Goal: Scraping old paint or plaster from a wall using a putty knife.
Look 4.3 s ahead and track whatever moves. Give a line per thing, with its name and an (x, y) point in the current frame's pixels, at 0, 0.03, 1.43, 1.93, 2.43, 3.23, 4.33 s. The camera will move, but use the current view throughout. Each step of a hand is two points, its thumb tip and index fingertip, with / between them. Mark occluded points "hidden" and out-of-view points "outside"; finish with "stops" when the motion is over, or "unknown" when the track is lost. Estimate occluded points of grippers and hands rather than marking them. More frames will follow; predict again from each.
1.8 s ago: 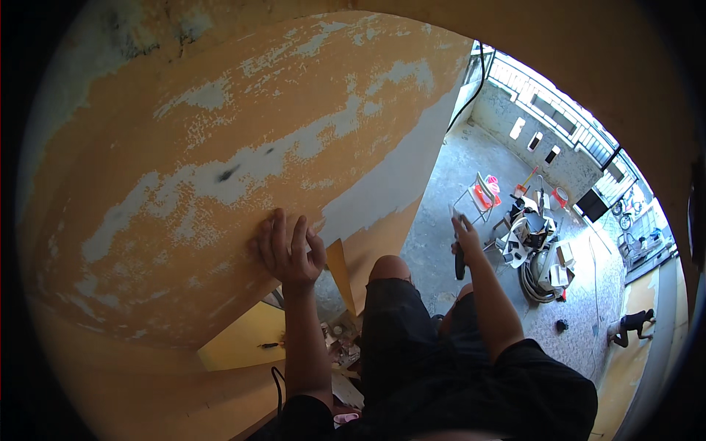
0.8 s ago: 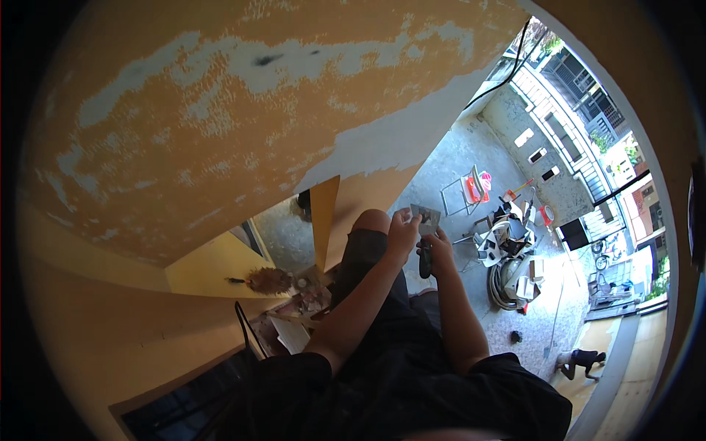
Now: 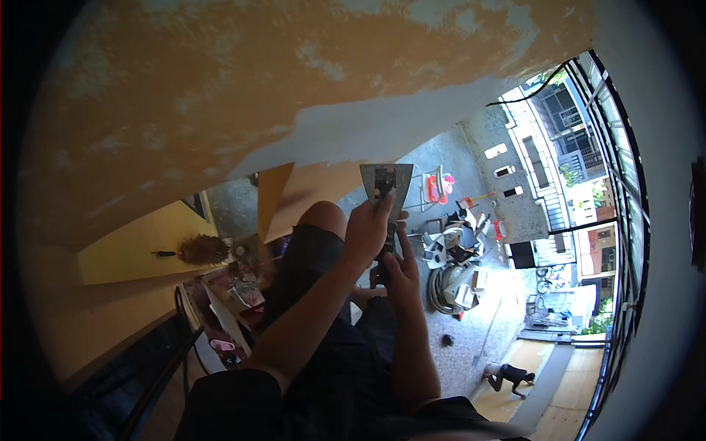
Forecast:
metal putty knife with dark handle: (386, 209) (391, 207) (393, 140) (382, 153) (377, 155) (382, 132) (369, 151)
left hand: (392, 195)/(398, 200) (397, 192)/(401, 199) (390, 121)/(390, 115) (374, 128)/(376, 128) (367, 131)/(372, 131) (383, 109)/(379, 110) (367, 125)/(361, 127)
right hand: (384, 258)/(401, 229) (388, 255)/(403, 227) (399, 185)/(395, 181) (387, 196)/(389, 193) (383, 198)/(391, 186) (374, 187)/(374, 179) (364, 203)/(360, 197)

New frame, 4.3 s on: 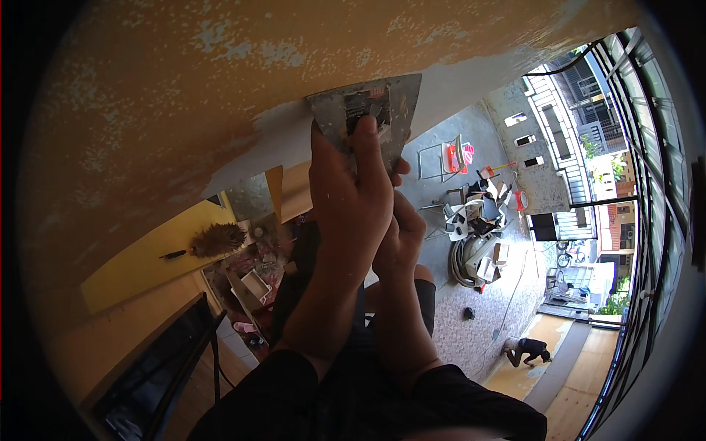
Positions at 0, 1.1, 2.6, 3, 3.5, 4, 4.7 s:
metal putty knife with dark handle: (375, 146) (380, 143) (411, 123) (405, 132) (401, 127) (450, 108) (457, 114)
left hand: (368, 117)/(362, 117) (373, 115)/(366, 116) (413, 101)/(400, 105) (411, 107)/(395, 110) (408, 103)/(389, 107) (461, 90)/(435, 89) (467, 95)/(452, 98)
right hand: (373, 204)/(368, 197) (377, 207)/(373, 202) (405, 188)/(382, 178) (405, 191)/(383, 181) (399, 185)/(376, 178) (445, 170)/(416, 159) (456, 168)/(433, 158)

